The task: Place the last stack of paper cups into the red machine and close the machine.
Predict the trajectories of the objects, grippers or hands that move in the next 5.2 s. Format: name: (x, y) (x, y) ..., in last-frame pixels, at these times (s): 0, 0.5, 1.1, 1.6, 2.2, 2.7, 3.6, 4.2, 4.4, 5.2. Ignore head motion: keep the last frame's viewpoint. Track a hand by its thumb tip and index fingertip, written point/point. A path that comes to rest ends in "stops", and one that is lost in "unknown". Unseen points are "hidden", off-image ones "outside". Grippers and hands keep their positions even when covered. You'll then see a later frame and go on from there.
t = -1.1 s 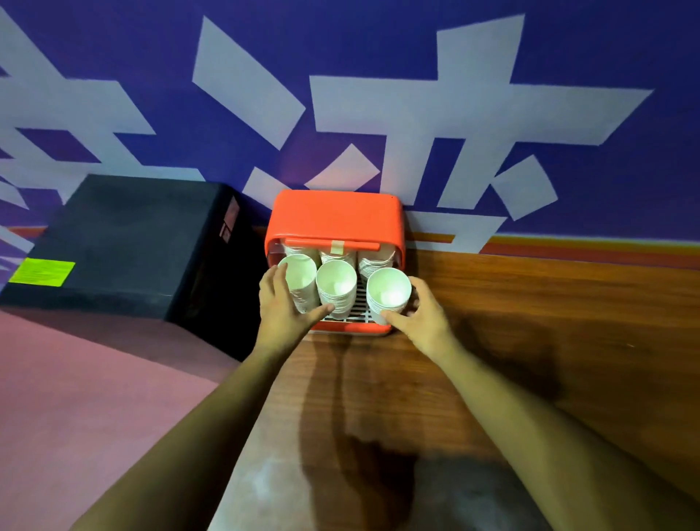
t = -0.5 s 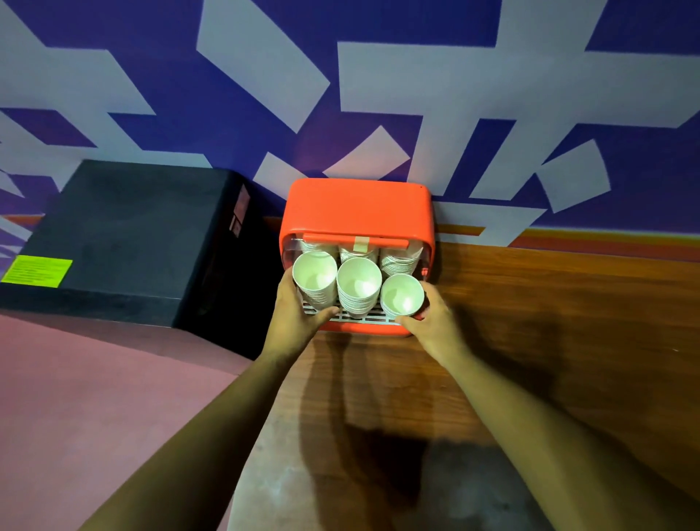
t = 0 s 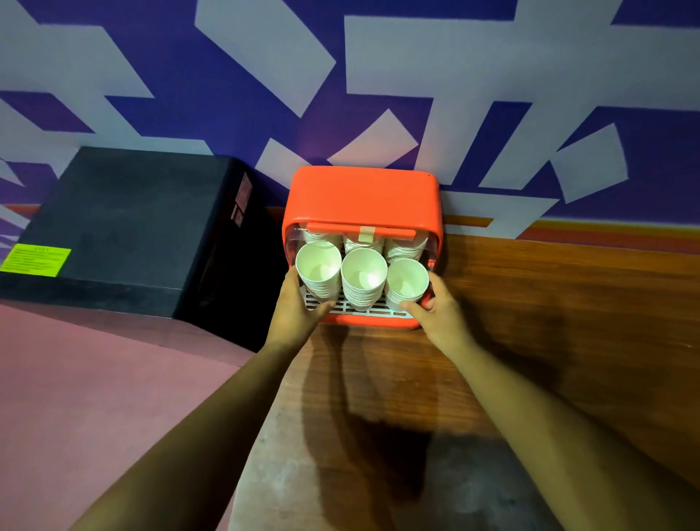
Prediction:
clear machine lid with red handle: (361, 230) (361, 230) (357, 246) (357, 250) (357, 254) (357, 256) (357, 256) (358, 255) (358, 258) (358, 266)
left hand: (337, 304)/(309, 261) (329, 296)/(305, 257) (358, 299)/(319, 258) (339, 294)/(311, 266) (339, 293)/(316, 265) (325, 292)/(308, 270) (320, 279)/(301, 246) (312, 285)/(297, 239) (312, 286)/(298, 247) (316, 280)/(285, 243)
right hand: (401, 305)/(423, 270) (391, 254)/(411, 208) (371, 300)/(383, 255) (389, 294)/(384, 260) (379, 295)/(386, 268) (370, 296)/(385, 271) (372, 289)/(384, 270) (366, 287)/(385, 270) (367, 280)/(381, 273) (383, 283)/(383, 279)

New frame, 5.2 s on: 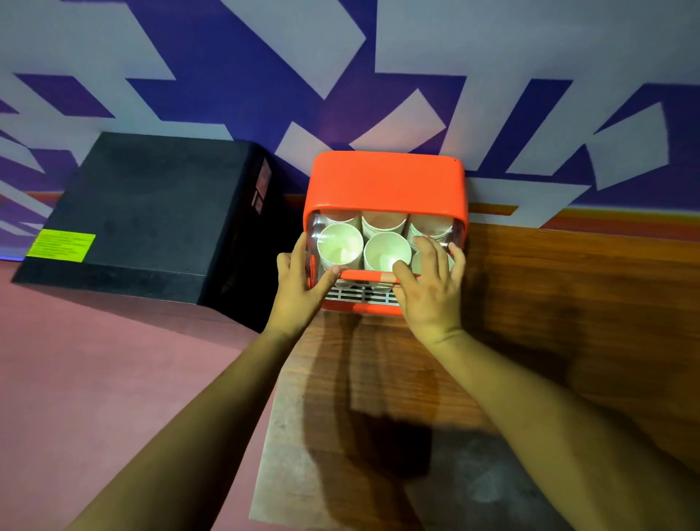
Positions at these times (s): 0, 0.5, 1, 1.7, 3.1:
left hand: (338, 268)/(307, 230) (342, 264)/(308, 230) (340, 273)/(333, 245) (339, 269)/(335, 244) (335, 304)/(315, 263)
right hand: (406, 271)/(406, 268) (447, 266)/(451, 287) (429, 273)/(424, 281) (403, 272)/(395, 274) (420, 304)/(442, 279)

